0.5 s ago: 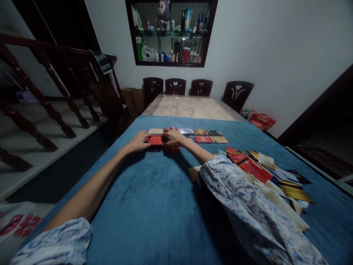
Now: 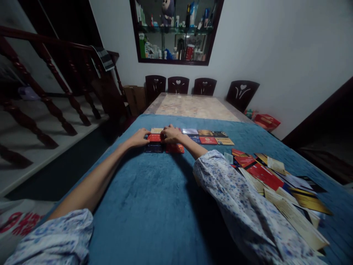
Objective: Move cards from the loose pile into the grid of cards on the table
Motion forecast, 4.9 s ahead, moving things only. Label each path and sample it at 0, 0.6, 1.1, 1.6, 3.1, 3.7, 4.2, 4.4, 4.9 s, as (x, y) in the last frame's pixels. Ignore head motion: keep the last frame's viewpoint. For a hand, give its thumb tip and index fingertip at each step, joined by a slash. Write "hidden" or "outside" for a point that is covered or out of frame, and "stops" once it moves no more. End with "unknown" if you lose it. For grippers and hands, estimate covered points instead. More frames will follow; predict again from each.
left hand: (148, 141)/(152, 137) (148, 142)/(152, 139) (150, 142)/(153, 137) (148, 142)/(153, 134) (201, 154)/(206, 157) (228, 166)/(234, 168) (231, 172)/(244, 174) (229, 172)/(235, 173) (227, 173)/(231, 172)
right hand: (162, 143)/(162, 138) (162, 142)/(162, 139) (163, 142)/(163, 139) (163, 140)/(162, 134) (221, 156)/(218, 157) (250, 164)/(245, 162) (248, 168)/(244, 168) (247, 170)/(242, 170) (240, 176)/(239, 171)

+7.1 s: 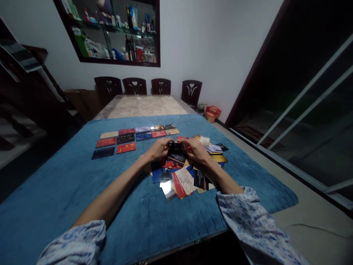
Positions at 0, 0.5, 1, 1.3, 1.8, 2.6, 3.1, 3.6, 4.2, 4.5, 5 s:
black card with gold lettering: (176, 147) (175, 146) (175, 147) (176, 148) (177, 148) (177, 140) (176, 131) (174, 127) (170, 124) stops
left hand: (168, 149)/(174, 144) (167, 149)/(172, 144) (169, 153)/(173, 144) (170, 154)/(173, 144) (170, 154)/(173, 146) (171, 147)/(173, 139) (170, 138)/(171, 133) (169, 132)/(169, 128) (167, 128)/(165, 126) (166, 129)/(164, 127) (164, 130)/(164, 129)
right hand: (185, 149)/(179, 143) (185, 153)/(178, 141) (183, 153)/(178, 141) (183, 153)/(178, 142) (183, 153)/(178, 142) (183, 146)/(179, 138) (181, 138)/(178, 131) (180, 131)/(176, 126) (176, 127)/(173, 123) (176, 127)/(172, 124) (177, 127)/(173, 127)

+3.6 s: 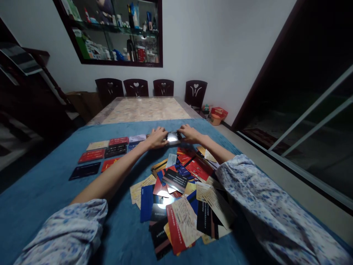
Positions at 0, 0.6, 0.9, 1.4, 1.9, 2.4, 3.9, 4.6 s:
left hand: (168, 142)/(168, 138) (166, 137)/(164, 134) (165, 137)/(163, 135) (163, 138)/(164, 137) (163, 139)/(164, 136) (165, 136)/(167, 135) (164, 170)/(169, 168) (166, 184)/(174, 176)
right hand: (181, 141)/(177, 135) (176, 135)/(173, 130) (176, 135)/(173, 132) (178, 135)/(173, 134) (179, 136)/(173, 135) (181, 135)/(175, 134) (178, 163)/(176, 164) (178, 178)/(176, 175)

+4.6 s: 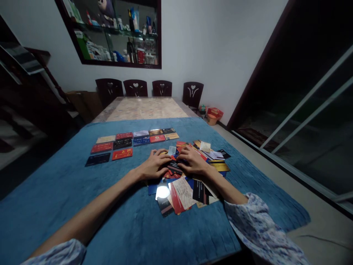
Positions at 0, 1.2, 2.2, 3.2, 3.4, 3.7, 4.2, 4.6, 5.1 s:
black card with white lettering: (174, 166) (172, 160) (173, 158) (173, 160) (172, 160) (172, 160) (170, 160) (166, 159) (152, 156)
left hand: (167, 169)/(174, 163) (164, 160)/(170, 158) (162, 161)/(169, 153) (164, 165)/(169, 153) (164, 166)/(169, 153) (165, 166)/(168, 154) (163, 166)/(167, 155) (158, 165)/(163, 154) (144, 163)/(149, 153)
right hand: (177, 164)/(176, 163) (179, 158)/(178, 160) (180, 164)/(174, 152) (178, 165)/(175, 155) (178, 165)/(176, 155) (179, 166)/(175, 155) (178, 166)/(174, 155) (173, 165)/(170, 155) (160, 162)/(157, 151)

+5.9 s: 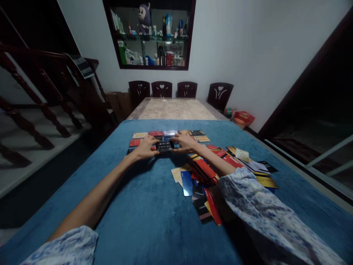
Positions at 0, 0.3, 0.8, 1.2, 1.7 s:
black card with white lettering: (164, 147) (159, 143) (154, 140) stops
left hand: (158, 152)/(161, 144) (153, 150)/(156, 142) (149, 145)/(152, 138) stops
right hand: (172, 152)/(169, 142) (167, 149)/(165, 141) (162, 144)/(161, 138) stops

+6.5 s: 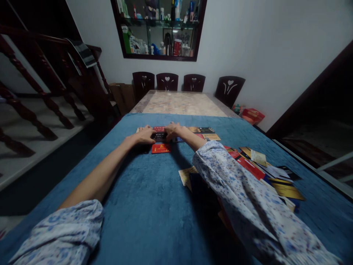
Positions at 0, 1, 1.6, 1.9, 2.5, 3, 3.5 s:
black card with white lettering: (160, 136) (168, 141) stops
right hand: (168, 141)/(167, 136) (189, 135)/(187, 136) (212, 152)/(207, 152) (218, 162)/(214, 161) (220, 172)/(217, 168) (217, 182)/(215, 170) (224, 170)/(219, 171)

